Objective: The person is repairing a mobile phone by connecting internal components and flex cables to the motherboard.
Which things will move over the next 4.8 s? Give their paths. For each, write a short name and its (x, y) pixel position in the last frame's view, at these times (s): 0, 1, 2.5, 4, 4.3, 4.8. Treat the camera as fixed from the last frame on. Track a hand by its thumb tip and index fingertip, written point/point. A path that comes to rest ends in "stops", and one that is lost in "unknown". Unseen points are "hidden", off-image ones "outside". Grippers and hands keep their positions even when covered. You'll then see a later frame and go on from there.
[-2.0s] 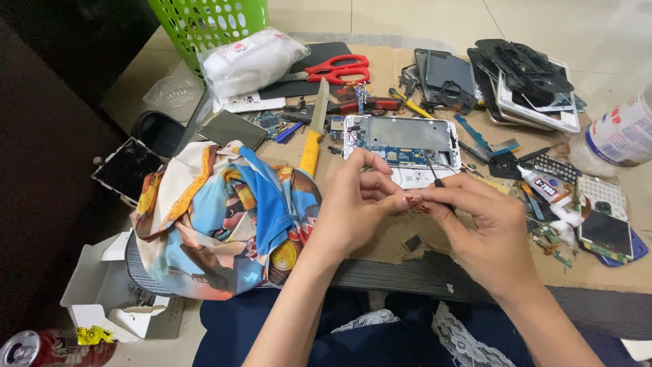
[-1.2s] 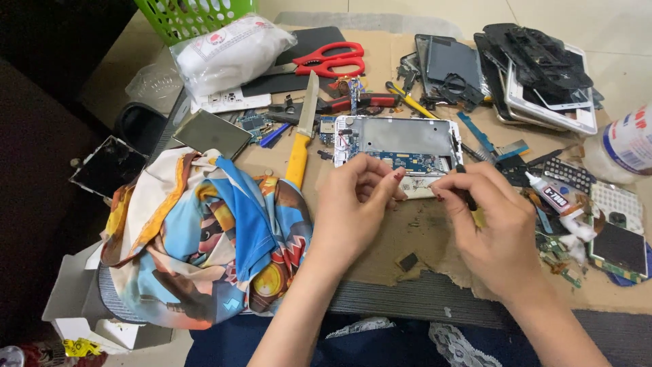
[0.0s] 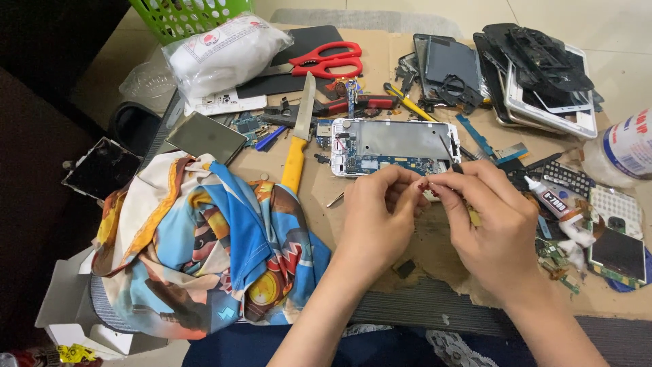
black-handled precision screwdriver: (456, 168) (464, 170) (463, 178) (504, 203) (528, 207) (526, 206)
left hand: (418, 188)/(423, 192) (420, 189)/(431, 193) (436, 192)/(444, 194) (439, 212)/(437, 205) (445, 218)/(437, 202) (434, 187)/(427, 188)
right hand: (440, 188)/(435, 175) (445, 190)/(438, 176) (451, 186)/(448, 182) (493, 206)/(498, 192) (515, 208)/(516, 200) (516, 208)/(515, 200)

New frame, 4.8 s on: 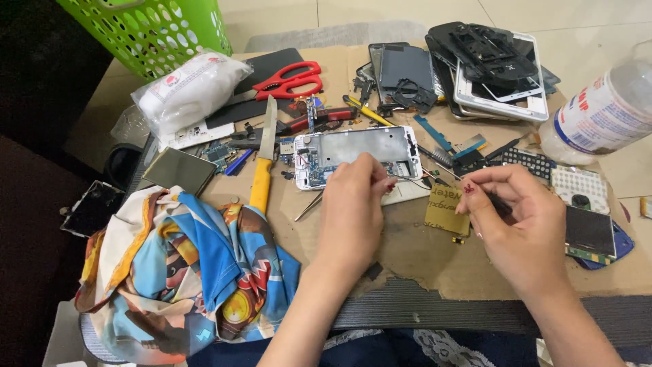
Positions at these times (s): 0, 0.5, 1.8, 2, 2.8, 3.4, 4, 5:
black-handled precision screwdriver: (477, 189) (464, 195) (459, 203) (462, 203) (461, 203) (453, 189) (455, 196) (482, 186)
left hand: (389, 182)/(381, 184) (369, 182)/(369, 180) (337, 197)/(335, 193) (303, 194)/(302, 191) (371, 212)/(366, 202) (346, 193)/(344, 192) (346, 194)/(345, 190) (339, 178)/(339, 178)
right hand: (468, 191)/(466, 184) (454, 201)/(452, 191) (450, 208)/(449, 196) (452, 206)/(451, 196) (450, 206)/(450, 193) (461, 204)/(454, 194) (454, 201)/(456, 200) (473, 208)/(463, 199)

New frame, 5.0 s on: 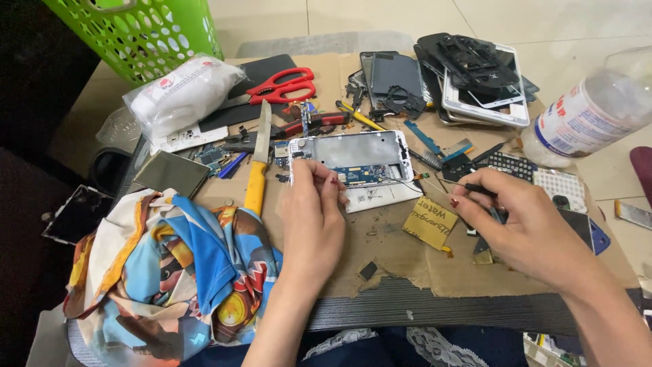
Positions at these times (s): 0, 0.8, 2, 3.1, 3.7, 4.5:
black-handled precision screwdriver: (470, 187) (462, 191) (433, 188) (464, 163) (387, 143) (379, 180)
left hand: (332, 179)/(332, 179) (339, 177)/(335, 181) (322, 179)/(324, 179) (325, 173)/(326, 178) (308, 177)/(311, 181) (329, 180)/(339, 188)
right hand: (461, 208)/(452, 200) (445, 208)/(433, 207) (428, 204)/(432, 199) (461, 162)/(467, 143) (383, 155)/(364, 132) (387, 172)/(379, 175)

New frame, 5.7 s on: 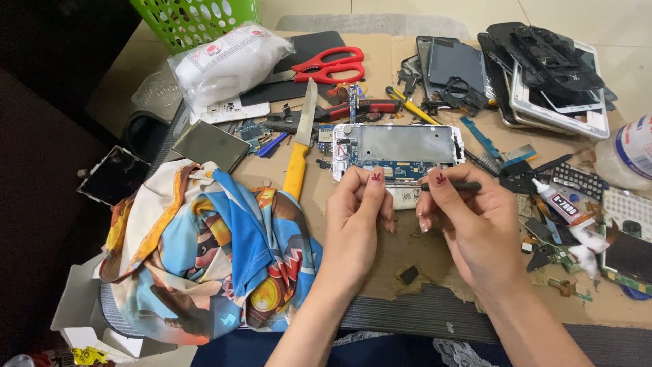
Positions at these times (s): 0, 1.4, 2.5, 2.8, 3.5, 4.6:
black-handled precision screwdriver: (432, 187) (440, 188) (500, 203) (493, 204) (483, 195) (467, 185)
left hand: (378, 175)/(386, 192) (380, 174)/(392, 192) (441, 182)/(455, 178) (443, 188)/(453, 181) (443, 186)/(448, 176) (431, 182)/(441, 177)
right hand: (437, 179)/(427, 183) (432, 186)/(429, 186) (481, 196)/(490, 194) (476, 198)/(485, 194) (461, 186)/(470, 185) (449, 183)/(453, 180)

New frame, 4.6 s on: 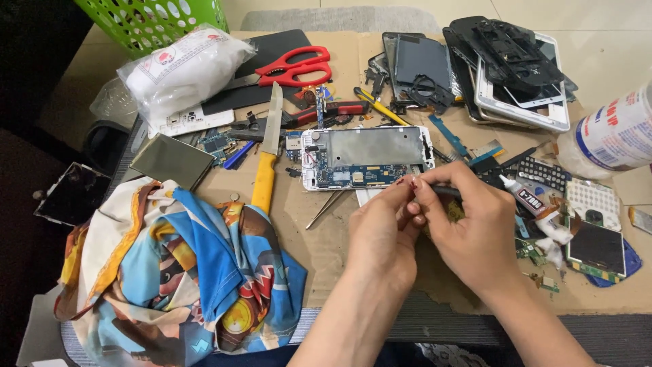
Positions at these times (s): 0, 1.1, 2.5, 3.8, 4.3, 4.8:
left hand: (402, 184)/(412, 178) (399, 183)/(408, 183) (382, 215)/(377, 169) (363, 211)/(354, 161) stops

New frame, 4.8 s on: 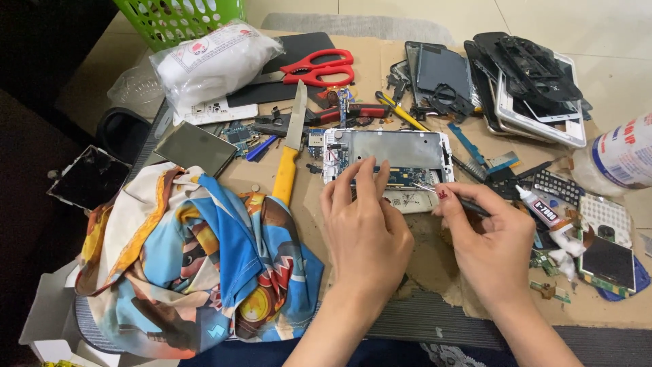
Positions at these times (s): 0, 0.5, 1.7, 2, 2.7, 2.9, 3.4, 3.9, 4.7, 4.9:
black-handled precision screwdriver: (456, 201) (457, 200) (458, 201) (461, 200) (473, 198) (470, 197) (461, 189) (461, 189) (455, 187) (454, 186)
left hand: (383, 209)/(376, 164) (381, 209)/(378, 166) (405, 216)/(407, 178) (406, 217)/(405, 178) (403, 220)/(405, 177) (405, 221)/(406, 176) (409, 218)/(407, 178) (401, 215)/(396, 169) (396, 220)/(390, 174) (396, 219)/(390, 173)
right hand: (444, 201)/(439, 187) (444, 202)/(438, 188) (445, 200)/(440, 187) (447, 201)/(444, 187) (460, 196)/(464, 188) (456, 196)/(457, 189) (448, 186)/(451, 187) (448, 185)/(451, 187) (441, 180)/(445, 187) (439, 181)/(445, 186)

